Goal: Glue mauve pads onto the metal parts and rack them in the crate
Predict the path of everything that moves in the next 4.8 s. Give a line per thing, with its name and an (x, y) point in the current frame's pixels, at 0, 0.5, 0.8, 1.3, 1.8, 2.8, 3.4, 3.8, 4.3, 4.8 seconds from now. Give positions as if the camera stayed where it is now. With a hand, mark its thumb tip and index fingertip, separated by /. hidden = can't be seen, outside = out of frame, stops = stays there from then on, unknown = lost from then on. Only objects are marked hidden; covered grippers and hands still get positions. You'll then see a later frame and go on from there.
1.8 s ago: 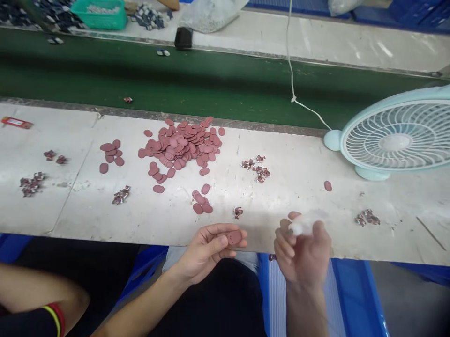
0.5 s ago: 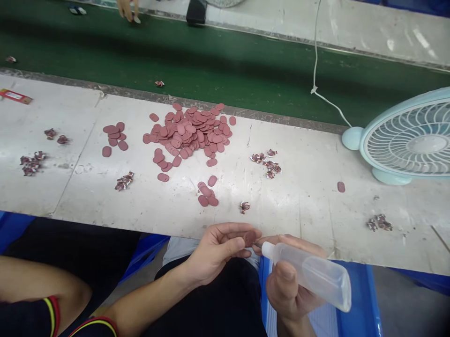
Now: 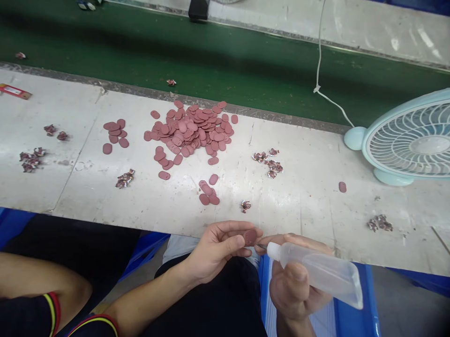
mauve oval pad: (249, 237) (245, 235) (240, 227) (208, 204) (199, 199) (194, 200) (200, 210) (221, 221) (241, 235) (253, 239)
small metal part: (172, 82) (172, 82) (172, 82) (172, 82) hidden hidden (256, 203) (262, 209) (256, 235) (266, 239)
left hand: (246, 238)/(252, 226) (241, 234)/(249, 224) (235, 228)/(243, 218) (203, 203)/(211, 197) (193, 199)/(203, 193) (189, 199)/(197, 192) (197, 210)/(204, 202) (218, 220)/(225, 213) (237, 236)/(240, 223) (249, 242)/(247, 243)

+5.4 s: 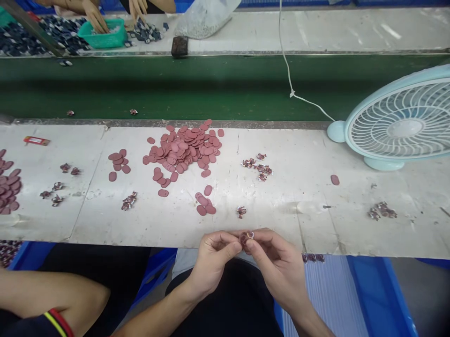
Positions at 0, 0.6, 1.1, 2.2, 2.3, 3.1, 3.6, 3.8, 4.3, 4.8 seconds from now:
clear glue bottle: (307, 207) (307, 207) (307, 207) (307, 207) (307, 207) (298, 257) (291, 258) (294, 261) (293, 264) (312, 246)
mauve oval pad: (245, 241) (329, 264) (336, 264) hidden hidden hidden hidden hidden hidden hidden
mauve oval pad: hidden (207, 193) (218, 203) (236, 240) (239, 243) (242, 241) (242, 242) (242, 243) (241, 242) (239, 241)
small metal part: (248, 238) (339, 268) (338, 266) hidden hidden hidden hidden hidden hidden hidden
left hand: (242, 244)/(242, 248) (211, 192)/(210, 188) (219, 203)/(221, 194) (230, 238)/(232, 229) (234, 242)/(236, 231) (238, 243)/(245, 230) (237, 242)/(245, 232) (237, 242)/(245, 232) stops
right hand: (249, 243)/(246, 237) (342, 273)/(342, 265) (338, 262)/(338, 264) (352, 226)/(313, 217) (334, 210)/(306, 201) (279, 256)/(279, 237) (270, 249)/(274, 236) (272, 251)/(277, 238) (273, 253)/(276, 239) (304, 242)/(295, 229)

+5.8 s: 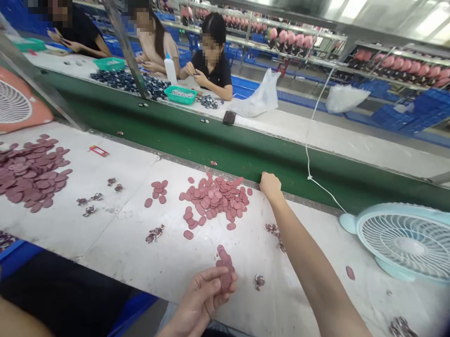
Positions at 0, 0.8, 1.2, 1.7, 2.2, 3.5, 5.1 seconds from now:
mauve oval pad: (225, 280) (208, 262) (213, 269) (260, 316) (272, 323) (281, 329) outside
small metal part: (213, 163) (227, 169) (235, 173) (272, 326) (278, 324) (282, 325) outside
left hand: (222, 278)/(227, 270) (205, 259)/(211, 254) (210, 266)/(216, 258) (258, 321)/(260, 305) (269, 329)/(267, 320) (262, 319)/(263, 308) (227, 278)/(224, 266)
right hand: (255, 176)/(259, 173) (221, 162)/(224, 163) (233, 177)/(235, 178) (274, 336)/(271, 323) (277, 336)/(277, 324) (284, 329)/(284, 320) outside

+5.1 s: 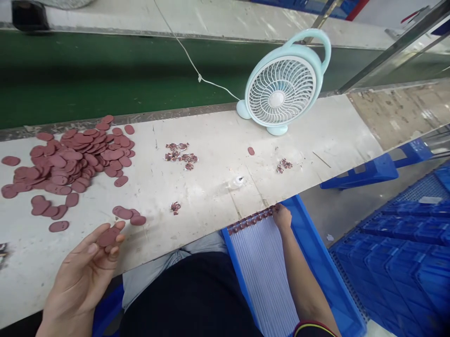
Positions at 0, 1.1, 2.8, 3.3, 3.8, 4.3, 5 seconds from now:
clear glue bottle: (231, 184) (210, 210) (215, 230) (209, 233) (226, 188) stops
mauve oval pad: (108, 238) (161, 244) (165, 240) (163, 241) (147, 241) (131, 245) (154, 246)
small metal part: (176, 208) (176, 208) (176, 208) (176, 208) (176, 208) (173, 208) (166, 240)
left hand: (106, 235)/(107, 226) (160, 255)/(165, 229) (162, 247)/(165, 231) (161, 245)/(163, 230) (144, 247)/(145, 234) (126, 249)/(129, 237) (152, 256)/(149, 244)
right hand: (272, 204)/(275, 204) (214, 204)/(198, 208) (196, 234)/(198, 220) (188, 239)/(191, 221) (235, 184)/(222, 183) (179, 213)/(163, 212) (155, 252)/(158, 242)

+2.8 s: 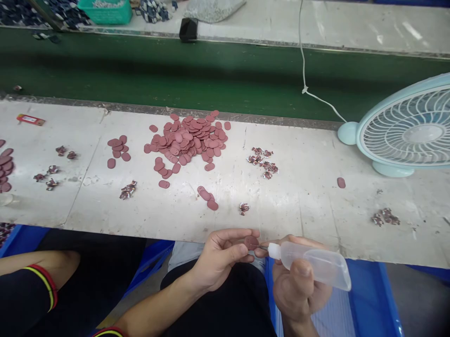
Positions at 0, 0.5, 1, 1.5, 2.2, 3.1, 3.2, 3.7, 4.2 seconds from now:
clear glue bottle: (311, 263) (308, 264) (309, 215) stops
mauve oval pad: (251, 242) (250, 242) (233, 233) (218, 229) (241, 242) (243, 242) (242, 242) (242, 241) (244, 234)
small metal part: (243, 209) (243, 209) (243, 209) (241, 208) (248, 242) (247, 240) (247, 239) (246, 238) (247, 232)
left hand: (249, 248)/(250, 232) (248, 245)/(251, 231) (230, 237)/(232, 225) (214, 230)/(218, 220) (238, 251)/(236, 237) (238, 250)/(238, 249) (237, 250)/(238, 249) (237, 250)/(238, 251) (239, 244)/(240, 240)
right hand: (292, 256)/(293, 241) (286, 259)/(290, 240) (329, 217)/(311, 209) (249, 216)/(236, 208) (247, 250)/(247, 241) (246, 247)/(245, 240) (247, 246)/(245, 239) (245, 245)/(244, 239) (250, 237)/(248, 231)

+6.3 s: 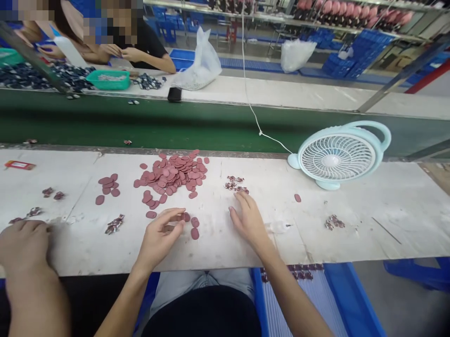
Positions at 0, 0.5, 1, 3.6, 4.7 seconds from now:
clear glue bottle: (277, 227) (277, 227) (277, 227) (261, 263) hidden
mauve oval pad: (179, 217) (178, 235) (189, 240) (220, 254) (185, 232)
bunch of small metal parts: (236, 184) (232, 189) (229, 208) (229, 213) (229, 213)
left hand: (185, 221)/(187, 211) (174, 233)/(182, 226) (185, 240)/(191, 233) (216, 256)/(223, 244) (181, 233)/(188, 225)
right hand: (233, 210)/(232, 195) (219, 203)/(225, 184) (218, 227)/(221, 206) (254, 255)/(254, 242) (198, 143)/(200, 143)

